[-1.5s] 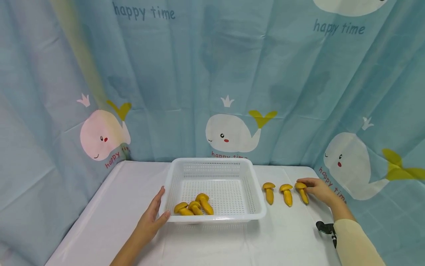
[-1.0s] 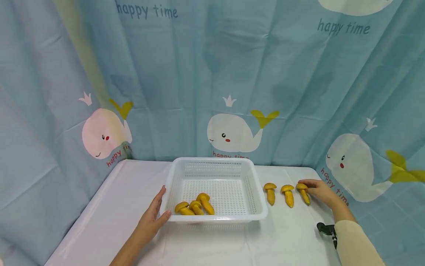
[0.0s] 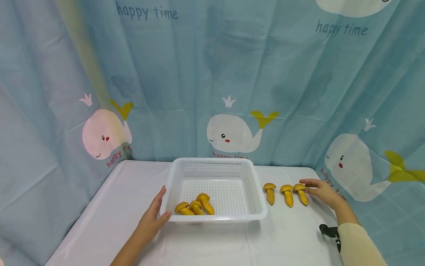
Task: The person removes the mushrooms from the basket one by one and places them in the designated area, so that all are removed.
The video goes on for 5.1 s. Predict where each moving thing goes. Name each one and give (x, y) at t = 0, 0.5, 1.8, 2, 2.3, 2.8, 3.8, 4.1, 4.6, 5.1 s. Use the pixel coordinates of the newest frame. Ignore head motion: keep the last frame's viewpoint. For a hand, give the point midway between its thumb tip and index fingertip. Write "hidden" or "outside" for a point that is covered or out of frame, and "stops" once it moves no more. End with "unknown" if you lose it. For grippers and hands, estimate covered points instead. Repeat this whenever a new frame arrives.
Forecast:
right hand: (300, 187) (300, 182) (270, 173) (260, 176) (243, 180) (218, 185) (186, 190) (187, 195) (189, 203) (188, 205)

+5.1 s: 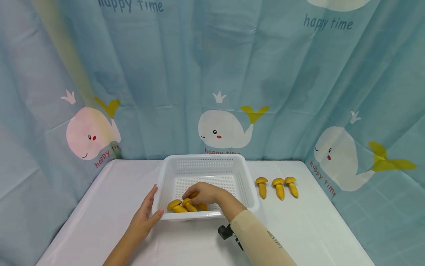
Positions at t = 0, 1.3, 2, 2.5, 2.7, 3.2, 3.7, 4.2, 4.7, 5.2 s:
yellow mushroom: (189, 205) (188, 195) (200, 192) (228, 193) (240, 193) (260, 193) (268, 193) (272, 198) (271, 205) (267, 209)
right hand: (181, 203) (180, 191) (193, 186) (222, 185) (235, 185) (255, 185) (264, 185) (267, 192) (265, 199) (261, 202)

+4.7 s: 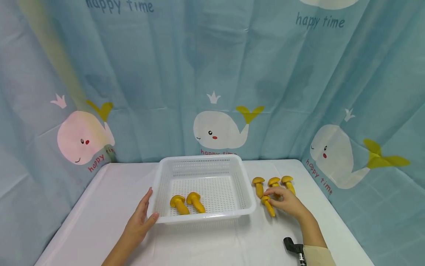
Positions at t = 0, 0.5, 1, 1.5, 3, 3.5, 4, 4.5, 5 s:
right hand: (262, 199) (258, 202) (259, 204) (258, 204) (224, 166) (188, 170) (179, 181) (183, 190) (185, 196)

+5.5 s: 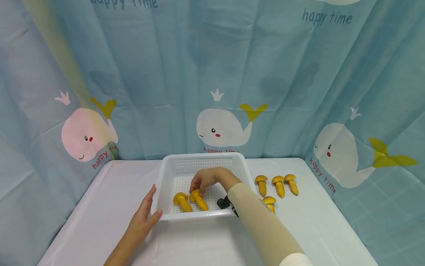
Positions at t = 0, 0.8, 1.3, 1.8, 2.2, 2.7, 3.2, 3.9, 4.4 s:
yellow mushroom: (199, 199) (190, 173) (193, 170) (212, 172) (224, 179) (248, 190) (270, 198) (283, 198) (289, 204)
right hand: (190, 196) (183, 167) (188, 161) (208, 162) (222, 169) (248, 182) (269, 190) (281, 190) (285, 195)

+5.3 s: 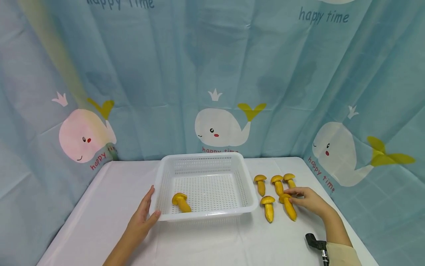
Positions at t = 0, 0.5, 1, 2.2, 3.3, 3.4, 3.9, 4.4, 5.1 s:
right hand: (283, 198) (283, 198) (283, 196) (261, 164) (191, 164) (188, 166) (179, 176) (172, 187) (172, 198)

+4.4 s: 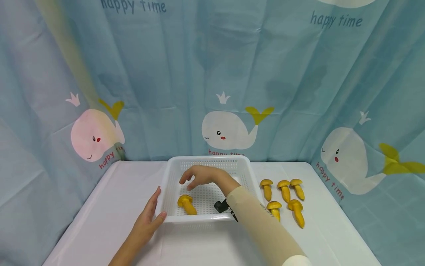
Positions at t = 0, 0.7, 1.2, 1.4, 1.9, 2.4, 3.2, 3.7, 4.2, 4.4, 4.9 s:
yellow mushroom: (187, 205) (187, 205) (187, 205) (187, 202) (185, 191) (192, 183) (217, 186) (232, 187) (251, 193) (260, 194) (283, 199)
right hand: (179, 189) (178, 200) (179, 200) (178, 196) (177, 184) (184, 175) (212, 176) (227, 177) (248, 183) (258, 185) (281, 190)

